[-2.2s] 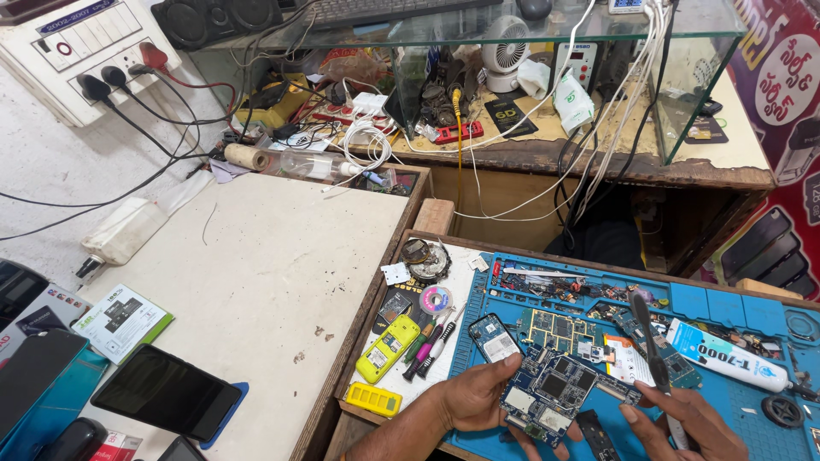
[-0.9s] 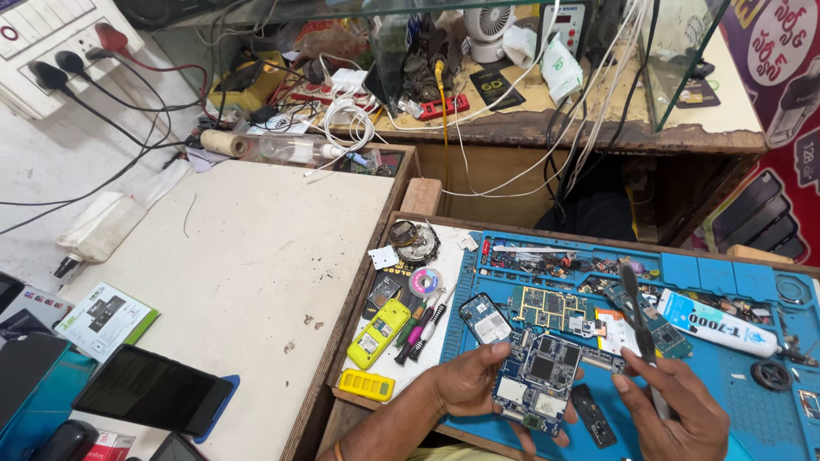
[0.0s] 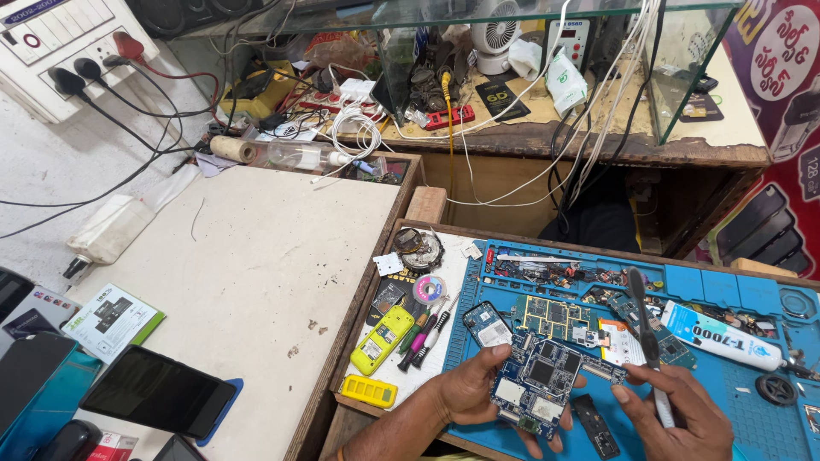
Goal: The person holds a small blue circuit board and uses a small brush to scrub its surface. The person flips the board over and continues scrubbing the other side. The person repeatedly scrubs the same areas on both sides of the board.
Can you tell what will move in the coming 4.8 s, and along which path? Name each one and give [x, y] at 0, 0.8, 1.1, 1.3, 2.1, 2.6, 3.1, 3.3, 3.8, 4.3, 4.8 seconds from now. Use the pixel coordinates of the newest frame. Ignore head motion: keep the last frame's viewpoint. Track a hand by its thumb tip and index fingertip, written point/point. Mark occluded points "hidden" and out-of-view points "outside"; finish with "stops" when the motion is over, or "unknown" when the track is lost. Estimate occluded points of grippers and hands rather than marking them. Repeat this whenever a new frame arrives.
small blue circuit board: [542, 380] [492, 320] [508, 332] [516, 341] [521, 342] [522, 339] [534, 347] [515, 333] [508, 323] [530, 352] [523, 350]
small dark toothbrush: [650, 346] [608, 358] [599, 358] [578, 370] [581, 370] [559, 389] [571, 388] [560, 389] [547, 392] [574, 377] [564, 379]
left hand: [503, 337]/[564, 385] [445, 295]/[530, 306] [458, 303]/[544, 326] [469, 311]/[548, 335] [479, 328]/[547, 326] [484, 337]/[545, 318] [523, 387]/[545, 313] [500, 359]/[529, 297] [485, 344]/[519, 288] [492, 369]/[543, 334] [492, 361]/[542, 321]
right hand: [619, 390]/[632, 371] [623, 383]/[621, 354] [616, 385]/[614, 357] [593, 393]/[593, 366] [599, 392]/[594, 361] [577, 412]/[570, 372] [581, 411]/[578, 376] [577, 418]/[569, 377] [562, 420]/[560, 381] [584, 401]/[583, 363] [580, 408]/[577, 371]

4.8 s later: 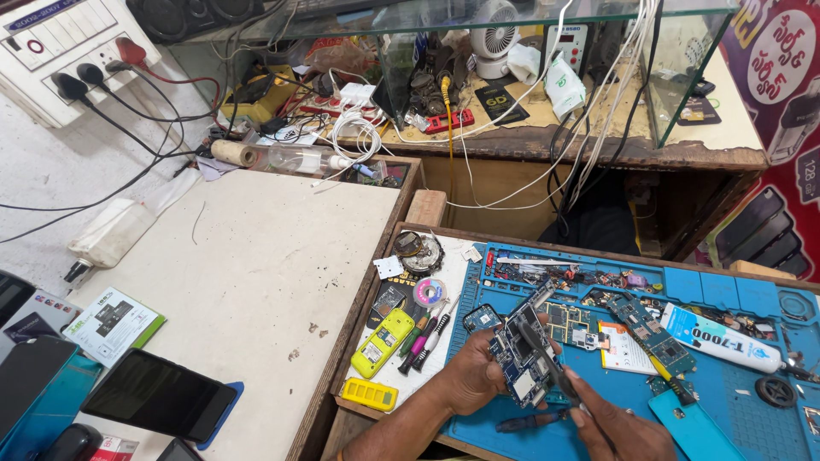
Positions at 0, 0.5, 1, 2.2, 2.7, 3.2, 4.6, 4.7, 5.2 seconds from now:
small blue circuit board: [523, 353] [527, 368] [496, 354] [492, 347] [489, 337] [499, 349] [491, 341] [491, 341] [500, 354]
small dark toothbrush: [564, 382] [581, 370] [619, 359] [602, 366] [610, 359] [593, 361] [614, 367] [610, 364] [589, 362]
left hand: [491, 364]/[541, 324] [491, 374]/[551, 336] [453, 316]/[536, 353] [454, 306]/[526, 335] [445, 301]/[528, 334] [461, 309]/[535, 336] [446, 302]/[531, 338] [447, 304]/[533, 341] [463, 311]/[539, 345]
right hand: [580, 411]/[576, 374] [590, 397]/[593, 358] [641, 382]/[631, 354] [622, 398]/[618, 363] [632, 389]/[629, 362] [611, 390]/[609, 362] [644, 393]/[636, 366] [640, 394]/[633, 366] [606, 390]/[607, 360]

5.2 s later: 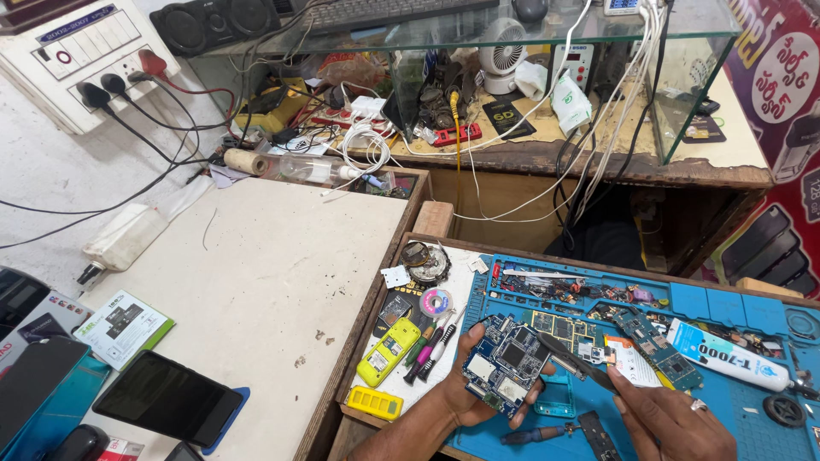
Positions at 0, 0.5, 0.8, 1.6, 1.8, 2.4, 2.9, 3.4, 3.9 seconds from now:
small blue circuit board: [507, 364] [497, 350] [499, 353] [517, 363] [511, 356] [492, 333] [493, 332] [523, 357] [529, 374]
small dark toothbrush: [597, 375] [616, 378] [612, 378] [579, 388] [574, 389] [554, 411] [545, 414] [548, 411] [568, 391]
left hand: [471, 319]/[547, 356] [458, 310]/[538, 352] [460, 310]/[541, 354] [476, 331]/[549, 357] [470, 324]/[546, 347] [451, 313]/[526, 323] [449, 314]/[524, 318] [480, 330]/[554, 350] [487, 345]/[558, 364]
right hand: [615, 404]/[615, 373] [642, 413]/[635, 378] [638, 410]/[634, 377] [592, 418]/[590, 381] [589, 420]/[588, 380] [573, 440]/[564, 398] [565, 443]/[559, 402] [559, 437]/[552, 395] [582, 421]/[585, 382]

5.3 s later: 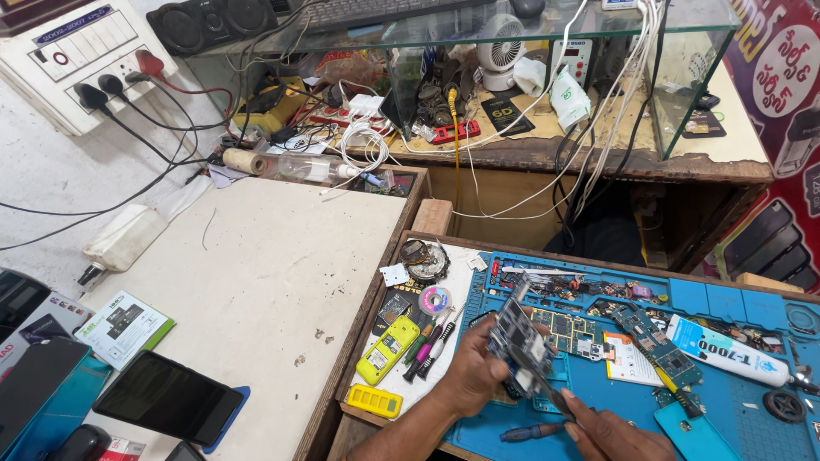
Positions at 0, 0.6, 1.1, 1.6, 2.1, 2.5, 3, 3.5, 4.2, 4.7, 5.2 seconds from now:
small blue circuit board: [519, 341] [502, 326] [507, 333] [497, 317] [500, 317] [531, 356] [525, 346] [523, 344] [519, 339] [522, 343] [536, 366]
small dark toothbrush: [559, 401] [562, 393] [584, 376] [574, 393] [570, 398] [582, 389] [585, 383] [584, 383] [567, 394] [560, 401] [580, 389]
left hand: [504, 368]/[531, 311] [486, 349]/[510, 295] [493, 357]/[514, 295] [498, 347]/[497, 285] [492, 341]/[503, 288] [510, 376]/[543, 324] [495, 354]/[539, 317] [494, 357]/[535, 311] [488, 340]/[533, 313] [495, 347]/[539, 320] [506, 368]/[550, 348]
right hand: [572, 428]/[570, 383] [575, 423]/[577, 382] [596, 408]/[598, 372] [585, 423]/[586, 382] [584, 428]/[584, 386] [590, 415]/[592, 377] [597, 411]/[600, 381] [594, 412]/[597, 374] [582, 426]/[584, 386] [574, 434]/[576, 391] [588, 418]/[593, 375]

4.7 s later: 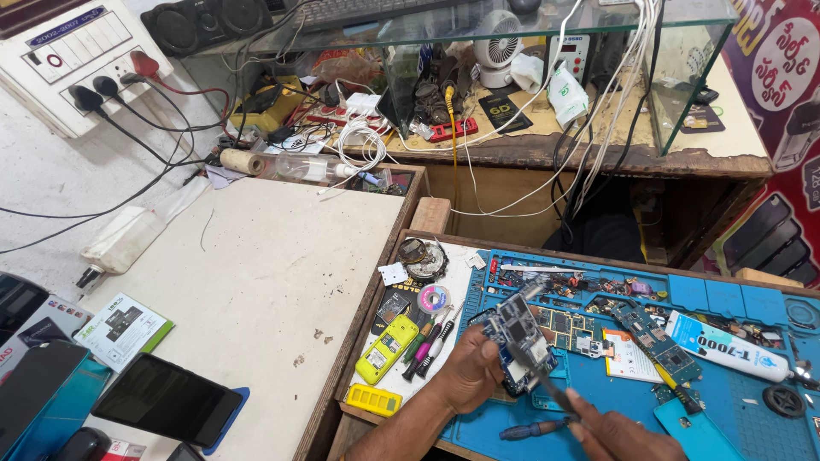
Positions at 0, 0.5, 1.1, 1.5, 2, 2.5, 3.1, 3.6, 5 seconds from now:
small blue circuit board: [519, 341] [534, 363] [532, 364] [530, 365] [499, 350] [491, 344] [507, 366] [488, 351] [496, 357]
small dark toothbrush: [559, 397] [578, 385] [594, 357] [603, 352] [616, 359] [623, 370] [588, 375] [609, 372] [605, 381]
left hand: [492, 344]/[536, 317] [503, 365]/[547, 345] [496, 373]/[545, 342] [496, 372]/[548, 342] [457, 314]/[541, 344] [449, 307]/[531, 340] [477, 323]/[544, 372] [444, 315]/[529, 349] [459, 314]/[532, 361]
right hand: [573, 430]/[574, 387] [587, 414]/[591, 371] [606, 397]/[610, 363] [612, 388]/[618, 357] [629, 384]/[630, 358] [644, 396]/[639, 366] [609, 404]/[602, 368] [634, 400]/[625, 368] [627, 406]/[626, 383]

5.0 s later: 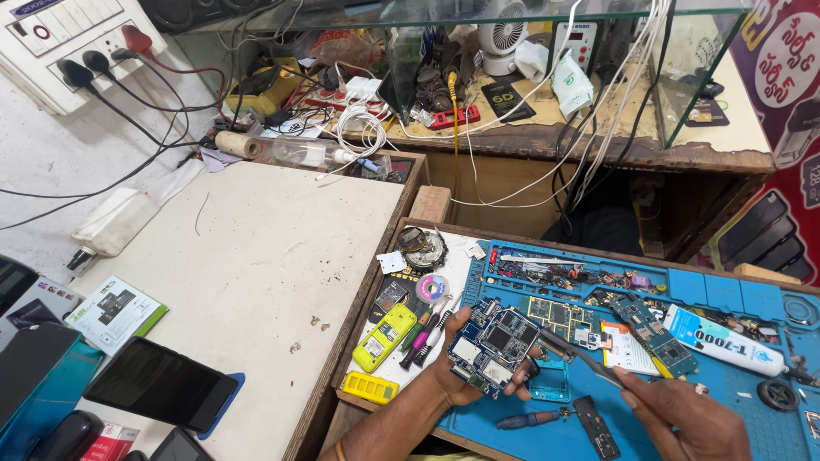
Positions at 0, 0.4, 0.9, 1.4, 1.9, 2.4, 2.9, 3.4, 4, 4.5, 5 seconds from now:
small blue circuit board: [495, 347] [489, 342] [493, 342] [497, 319] [522, 335] [532, 348] [511, 326] [490, 312] [483, 309] [499, 320] [512, 335]
small dark toothbrush: [602, 371] [600, 369] [599, 372] [556, 391] [561, 380] [575, 379] [586, 362] [550, 410] [558, 387] [549, 390] [543, 394]
left hand: [458, 304]/[530, 351] [450, 300]/[530, 344] [453, 303]/[529, 347] [456, 302]/[524, 301] [481, 317]/[543, 321] [512, 371]/[546, 313] [492, 346]/[514, 286] [449, 302]/[508, 287] [438, 288]/[514, 290] [456, 292]/[534, 306] [470, 302]/[541, 323]
right hand: [624, 397]/[624, 374] [616, 400]/[617, 368] [614, 402]/[619, 374] [574, 421]/[570, 387] [572, 414]/[576, 376] [585, 403]/[590, 377] [597, 395]/[601, 368] [572, 434]/[565, 401] [578, 416]/[576, 382] [569, 420]/[563, 389] [571, 427]/[560, 397]

